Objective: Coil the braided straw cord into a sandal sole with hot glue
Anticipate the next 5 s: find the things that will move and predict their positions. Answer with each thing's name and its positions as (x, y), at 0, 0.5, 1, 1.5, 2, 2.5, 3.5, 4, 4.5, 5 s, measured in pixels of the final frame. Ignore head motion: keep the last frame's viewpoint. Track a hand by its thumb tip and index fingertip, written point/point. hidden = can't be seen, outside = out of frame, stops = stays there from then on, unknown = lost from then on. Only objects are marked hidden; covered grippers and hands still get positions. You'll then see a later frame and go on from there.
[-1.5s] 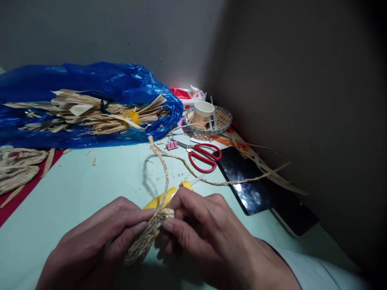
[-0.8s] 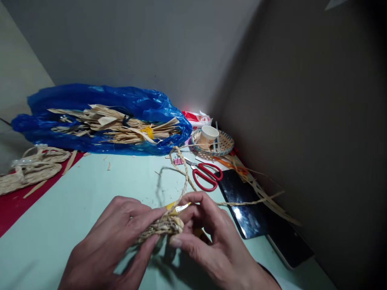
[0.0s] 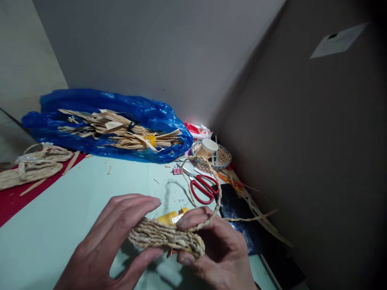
coiled braided straw sole with trailing cord: (166, 238) (168, 242) (168, 238) (168, 237) (171, 240) (164, 264) (169, 252) (198, 227) (182, 223) (185, 249)
left hand: (156, 236)/(161, 207) (148, 237)/(166, 230) (159, 248)/(163, 206) (108, 191)/(114, 179) (137, 202)/(141, 203) (143, 208)/(145, 221) (157, 220)/(155, 211) unknown
right hand: (175, 257)/(180, 231) (174, 263)/(179, 233) (180, 257)/(183, 230) (194, 237)/(189, 218) (203, 223)/(195, 215) (198, 242)/(189, 228) (195, 247)/(191, 224) (211, 240)/(223, 223) (203, 224)/(198, 205) (211, 256)/(199, 228)

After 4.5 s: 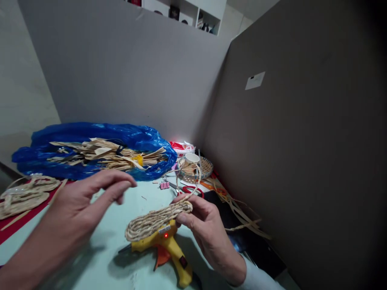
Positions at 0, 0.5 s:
coiled braided straw sole with trailing cord: (158, 220) (158, 236)
left hand: (137, 186)/(139, 189) (170, 210)/(169, 229)
right hand: (174, 216)/(173, 204) (173, 231)/(169, 218)

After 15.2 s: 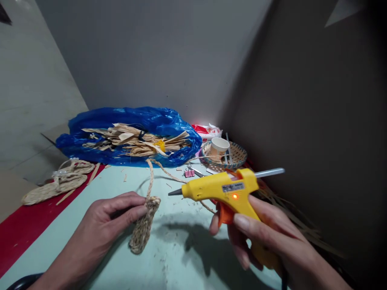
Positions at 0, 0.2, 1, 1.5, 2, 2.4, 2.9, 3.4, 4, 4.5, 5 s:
coiled braided straw sole with trailing cord: (144, 225) (133, 217) (152, 239) (168, 258) (167, 248) (165, 249) (164, 243) (163, 247) (156, 269) (184, 289) (178, 275)
yellow hot glue gun: (230, 193) (211, 204) (191, 233) stops
left hand: (150, 205)/(148, 209) (141, 198)/(144, 198) unknown
right hand: (229, 214)/(216, 231) (210, 215)/(204, 232) (206, 246)/(189, 211) (215, 247)/(203, 264) (206, 251)/(210, 280) (213, 240)/(202, 255) (211, 243)/(204, 266) (199, 232)/(186, 218) (193, 230)/(180, 217) (190, 238)/(178, 238) (192, 237)/(179, 231)

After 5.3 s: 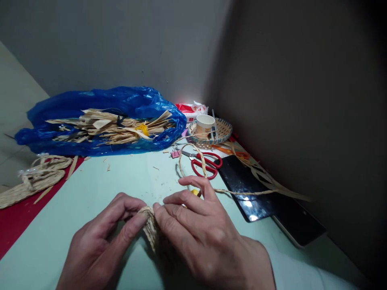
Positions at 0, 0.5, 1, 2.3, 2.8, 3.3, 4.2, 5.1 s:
coiled braided straw sole with trailing cord: (154, 236) (155, 238) (144, 235) (180, 127) (178, 84) (197, 85) (180, 100) (185, 82)
left hand: (148, 210)/(147, 218) (149, 206)/(151, 210) (150, 209)/(150, 218) (150, 105)/(126, 99) (147, 76)/(128, 68) (113, 85)/(112, 102) (108, 46)/(104, 99) (146, 80)/(148, 111)
right hand: (164, 217)/(152, 215) (169, 216)/(155, 209) (166, 219)/(150, 215) (208, 122)/(202, 151) (218, 55)/(199, 100) (232, 56)/(207, 96) (214, 72)/(188, 100) (224, 54)/(201, 81)

